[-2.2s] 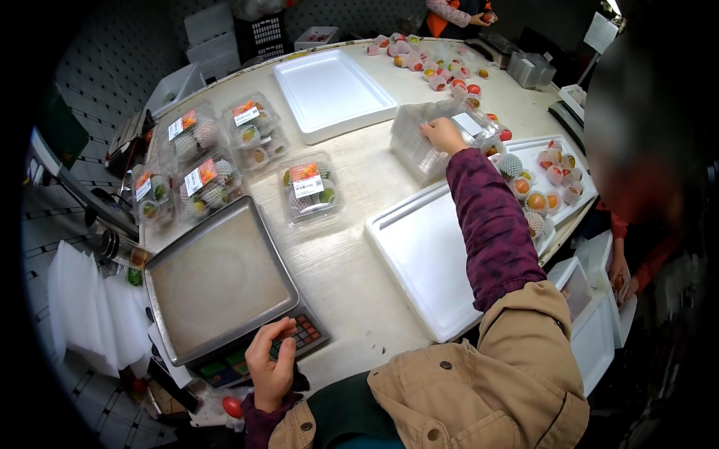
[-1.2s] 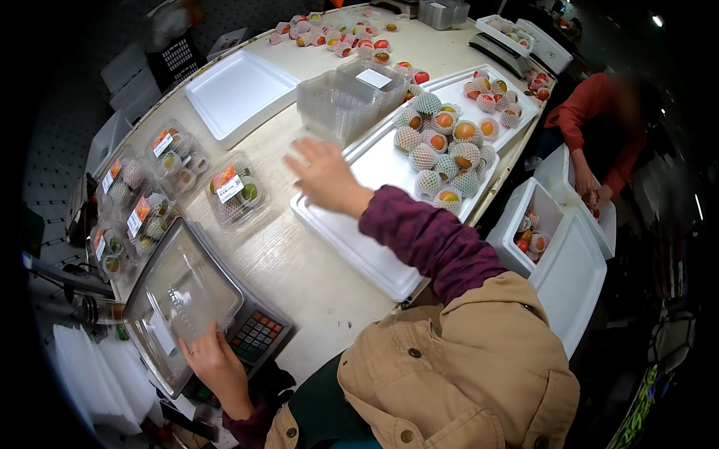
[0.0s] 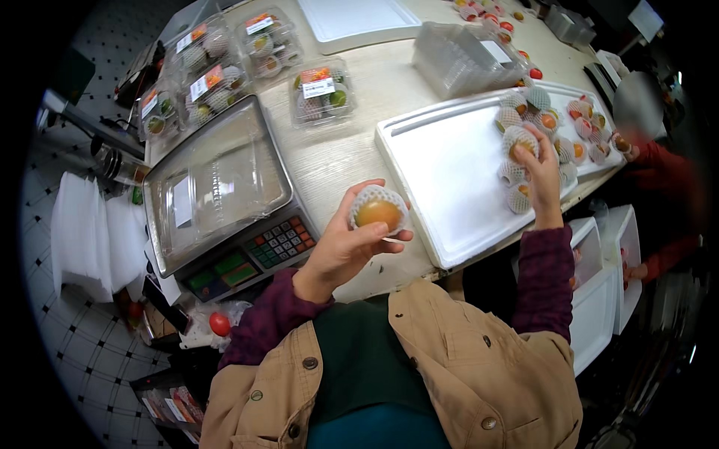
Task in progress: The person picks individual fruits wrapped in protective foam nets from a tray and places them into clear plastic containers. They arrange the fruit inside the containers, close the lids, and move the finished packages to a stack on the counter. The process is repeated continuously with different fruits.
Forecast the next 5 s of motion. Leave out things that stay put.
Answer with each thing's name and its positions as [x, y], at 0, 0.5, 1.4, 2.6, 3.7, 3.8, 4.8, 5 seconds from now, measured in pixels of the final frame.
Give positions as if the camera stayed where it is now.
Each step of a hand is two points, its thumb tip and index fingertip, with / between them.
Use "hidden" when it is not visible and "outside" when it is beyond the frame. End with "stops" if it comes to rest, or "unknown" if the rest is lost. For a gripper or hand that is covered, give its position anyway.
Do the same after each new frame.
clear plastic clamshell container: [216, 187] [216, 187] [216, 187] [216, 187] [222, 162] [227, 160] outside [268, 9]
orange fruit in white foam net: [377, 211] [329, 186] [236, 139] [236, 139] hidden hidden hidden hidden
orange-green fruit in white foam net: [519, 143] [212, 137] [213, 157] [213, 157] hidden hidden hidden hidden
green-yellow fruit in white foam net: hidden [527, 194] [382, 193] [223, 187] hidden hidden hidden hidden
left hand: [382, 220]/[386, 180] [209, 166]/[205, 120] [371, 201]/[366, 178] [165, 259]/[144, 245] [272, 195]/[267, 169] [271, 193]/[268, 170] [274, 212]/[266, 179] [257, 238]/[244, 208]
right hand: [521, 151]/[525, 129] [220, 154]/[216, 119] [433, 161]/[437, 133] [370, 102]/[360, 103] [256, 93]/[270, 98] [251, 96]/[267, 103] outside outside/[305, 8]

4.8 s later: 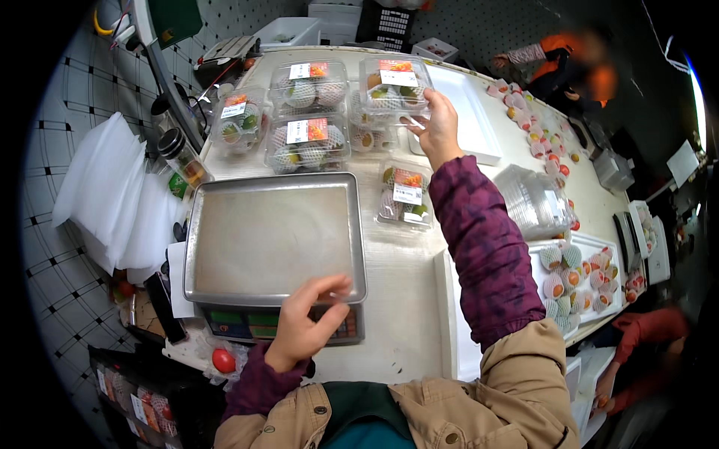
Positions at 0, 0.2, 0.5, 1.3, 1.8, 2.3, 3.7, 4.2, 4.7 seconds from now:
clear plastic clamshell container: [395, 88] [382, 87] [375, 87] stops
clear plastic clamshell container: hidden hidden hidden [558, 156] [277, 247] [271, 249] stops
orange fruit in white foam net: [500, 296] [500, 296] [500, 296] [500, 296] [500, 296] [392, 347] [302, 223] stops
green fruit in white foam net: hidden hidden hidden hidden [584, 272] [584, 272] [573, 258] [477, 312] [281, 329]
fruit in white foam net: hidden hidden hidden hidden [552, 254] [552, 254] [552, 254] [552, 254] [504, 242]
left hand: [340, 308]/[342, 276] [312, 322]/[309, 292] [298, 323]/[297, 297] [295, 332]/[295, 309] [287, 301]/[292, 281] [418, 355]/[423, 332] [339, 327]/[352, 306] [418, 299]/[414, 282] [290, 309]/[264, 271]
right hand: [428, 92]/[422, 90] [409, 89]/[407, 97] [492, 153]/[505, 151] [537, 163]/[537, 163] [422, 270]/[441, 244] [494, 323]/[526, 302] [554, 225]/[561, 223] [511, 263]/[516, 241] [499, 249]/[509, 228]

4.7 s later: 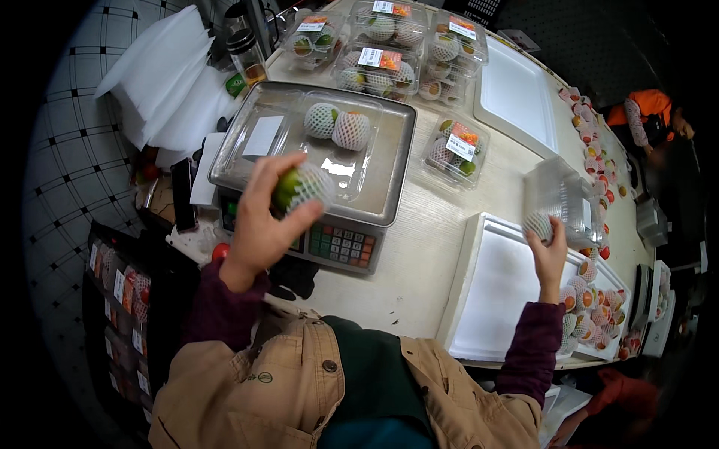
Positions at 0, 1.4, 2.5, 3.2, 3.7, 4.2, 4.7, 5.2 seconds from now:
clear plastic clamshell container: [315, 146] [326, 136] [377, 47] stops
clear plastic clamshell container: hidden hidden hidden [571, 202] [570, 202] [351, 150] [332, 155] [311, 150]
orange fruit in pinkish foam net: hidden hidden hidden hidden hidden [585, 307] [574, 298] [491, 273]
red-orange fruit in white foam net: hidden hidden hidden hidden hidden [600, 302] [593, 298] [518, 267]
left hand: [313, 205]/[301, 157] [360, 202]/[374, 163] [339, 67]/[341, 41] [359, 241]/[370, 223] [350, 262]/[362, 246] [338, 239]/[346, 203] [337, 222]/[356, 200] [435, 264]/[436, 244]
right hand: [531, 232]/[546, 217] [397, 93]/[395, 109] [425, 70]/[424, 71] [551, 186]/[556, 196] [555, 182]/[558, 190] [401, 179]/[403, 175] [553, 292]/[575, 280] [463, 278]/[489, 258]

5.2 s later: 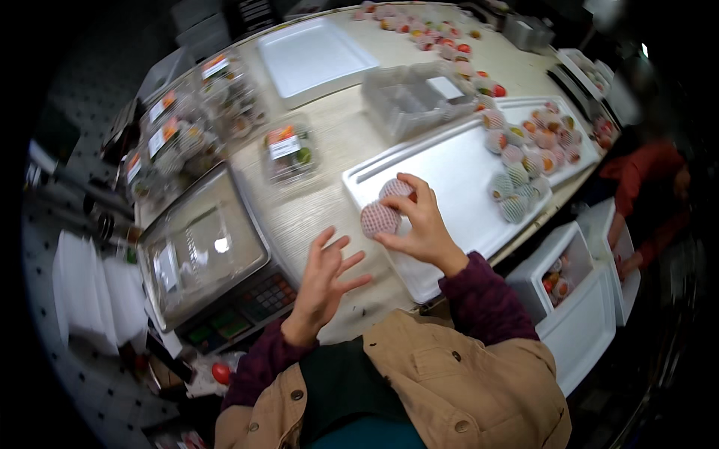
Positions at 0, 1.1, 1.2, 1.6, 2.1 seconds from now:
orange fruit in pinkish foam net: [380, 220] [194, 234] stops
red-orange fruit in white foam net: [397, 194] [209, 209] stops
green-orange fruit in white foam net: [501, 186] [517, 188] [513, 188] [428, 222] [269, 316]
left hand: [336, 250]/[335, 231] [304, 315]/[294, 295] [340, 313]/[337, 295] [372, 271]/[372, 256] [315, 310]/[297, 280]
right hand: [382, 237]/[386, 203] [507, 193]/[518, 171] [503, 198]/[513, 174] [449, 229]/[444, 192] [513, 206]/[514, 189]

